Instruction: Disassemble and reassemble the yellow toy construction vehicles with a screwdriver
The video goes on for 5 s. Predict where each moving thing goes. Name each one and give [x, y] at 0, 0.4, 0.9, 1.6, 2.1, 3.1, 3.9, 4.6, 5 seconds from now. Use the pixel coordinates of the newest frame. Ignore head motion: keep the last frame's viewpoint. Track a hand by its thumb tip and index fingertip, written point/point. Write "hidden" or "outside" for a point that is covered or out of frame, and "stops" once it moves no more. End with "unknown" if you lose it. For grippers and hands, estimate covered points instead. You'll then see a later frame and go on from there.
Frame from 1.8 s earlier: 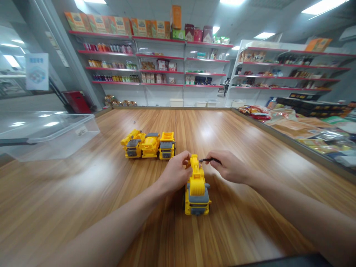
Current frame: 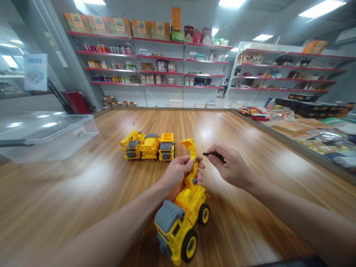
yellow toy excavator truck: [184, 211] [192, 214] [198, 211] [193, 213] [191, 215] [194, 211] [193, 203] stops
small black screwdriver: [215, 155] [211, 159] [210, 160] [211, 161] [213, 162] [212, 155] [205, 154] [209, 153] [206, 155]
left hand: [199, 161]/[203, 162] [199, 160]/[202, 164] [200, 160]/[201, 163] [201, 161]/[203, 164] [200, 162]/[205, 168] [200, 157]/[198, 163] [196, 155]/[194, 157] [197, 154]/[197, 154] [197, 156]/[199, 154]
right hand: [209, 156]/[207, 157] [208, 162]/[204, 161] [209, 162]/[202, 159] [208, 163]/[201, 160] [207, 163]/[201, 160] [211, 161]/[210, 153] [210, 154]/[206, 156] [208, 156]/[206, 152] [210, 153]/[207, 160]

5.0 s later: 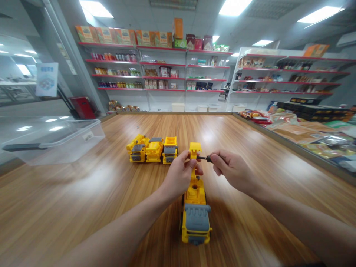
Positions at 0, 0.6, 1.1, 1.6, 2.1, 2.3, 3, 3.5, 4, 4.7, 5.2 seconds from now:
yellow toy excavator truck: [195, 205] [196, 205] [196, 204] [196, 203] [197, 203] [197, 201] [195, 190] [195, 184] [197, 177] [194, 163] [192, 154]
small black screwdriver: [209, 159] [209, 160] [214, 156] [213, 155] [211, 160] [213, 157] [217, 203] [209, 193] [210, 177] [208, 170] [204, 162]
left hand: [200, 159]/[202, 158] [199, 167]/[206, 157] [201, 167]/[205, 161] [203, 168]/[196, 152] [201, 163]/[195, 149] [200, 163]/[194, 148] [194, 157]/[196, 145] [192, 158]/[200, 149] [191, 165]/[204, 155] [190, 159]/[189, 148] unknown
right hand: [212, 156]/[210, 163] [213, 158]/[210, 166] [214, 159]/[210, 155] [215, 158]/[214, 160] [217, 155]/[216, 171] [213, 161]/[208, 152] [210, 220]/[196, 199] [200, 212]/[196, 192] [204, 190]/[201, 178] [203, 173]/[197, 158] [202, 162]/[197, 148]

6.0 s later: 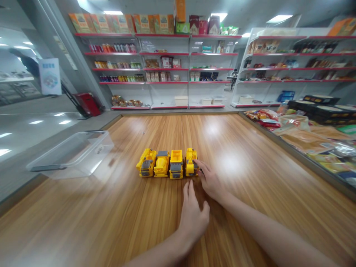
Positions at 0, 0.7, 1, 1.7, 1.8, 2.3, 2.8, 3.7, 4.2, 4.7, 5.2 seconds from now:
yellow toy crane truck: [147, 163] [147, 164] [147, 164] [182, 204] [185, 200] [189, 200] stops
small black screwdriver: [201, 173] [215, 173] [230, 171] [205, 206] [209, 202] [211, 201] [212, 202] [204, 200] [209, 202] stops
left hand: [204, 201]/[193, 181] [147, 162]/[138, 152] [144, 165]/[143, 159] [187, 221]/[189, 199] [191, 217]/[193, 196] [191, 217]/[193, 194] [192, 218]/[193, 195] [194, 215]/[193, 193] [195, 218]/[195, 195] stops
right hand: [201, 171]/[196, 160] [216, 172]/[212, 176] [220, 172]/[215, 169] [200, 209]/[199, 212] [203, 205]/[203, 210] [204, 201]/[205, 207] [205, 204]/[204, 206] [204, 202]/[205, 207] [204, 202]/[208, 210] [204, 203]/[204, 205] [205, 205]/[203, 205]

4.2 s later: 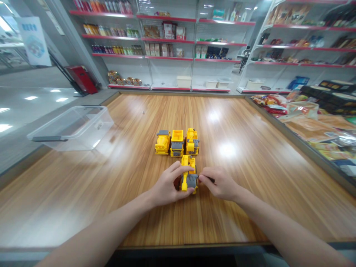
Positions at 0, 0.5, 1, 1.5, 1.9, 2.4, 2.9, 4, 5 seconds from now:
yellow toy crane truck: [189, 175] [189, 174] [190, 175] [190, 175] [189, 175] [189, 175] [190, 175] [188, 179] [183, 205]
left hand: [193, 190]/[194, 171] [193, 190]/[194, 171] [193, 190]/[195, 171] [193, 191]/[195, 171] [193, 190]/[195, 171] [193, 191]/[195, 171] [193, 191]/[195, 171] [188, 201]/[190, 170] [183, 187]/[195, 180]
right hand: [202, 178]/[205, 185] [202, 179]/[201, 181] [203, 180]/[201, 180] [203, 179]/[203, 183] [203, 179]/[202, 181] [203, 179]/[201, 180] [203, 180]/[202, 182] [206, 183]/[203, 181] [200, 186]/[197, 186]

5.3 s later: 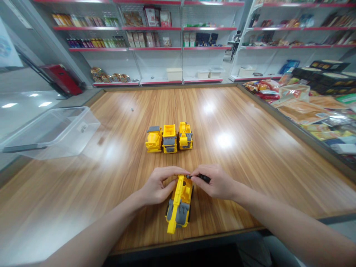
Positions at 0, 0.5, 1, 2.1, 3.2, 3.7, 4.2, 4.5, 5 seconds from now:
yellow toy crane truck: [180, 203] [184, 206] [183, 209] [181, 208] [180, 208] [181, 208] [180, 208] [179, 208] [192, 213]
left hand: [178, 181]/[189, 175] [177, 182]/[189, 176] [177, 182]/[189, 177] [182, 180]/[190, 177] [181, 178]/[189, 177] [181, 179]/[190, 178] [182, 178]/[190, 178] [181, 178]/[189, 178] [184, 188]/[191, 188]

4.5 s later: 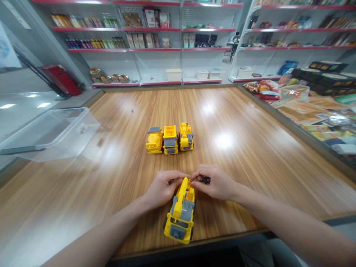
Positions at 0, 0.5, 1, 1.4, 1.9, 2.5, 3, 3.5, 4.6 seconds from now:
yellow toy crane truck: [181, 211] [194, 216] [196, 223] [186, 221] [186, 214] [180, 223] [181, 225] [176, 214] [165, 189]
small black screwdriver: [203, 179] [201, 181] [203, 183] [203, 184] [203, 175] [205, 172] [206, 171] [202, 183] [197, 182]
left hand: [182, 179]/[190, 180] [185, 190]/[193, 191] [186, 194]/[191, 195] [183, 190]/[188, 190] [180, 187]/[185, 188] [178, 206]/[183, 203] [177, 207]/[182, 209] [179, 189]/[185, 184] [165, 160]/[169, 160]
right hand: [194, 184]/[194, 183] [193, 186]/[193, 183] [194, 188]/[194, 192] [194, 189]/[192, 190] [197, 179]/[196, 177] [202, 173]/[200, 174] [202, 172]/[200, 174] [196, 185]/[194, 187] [193, 185]/[195, 185]

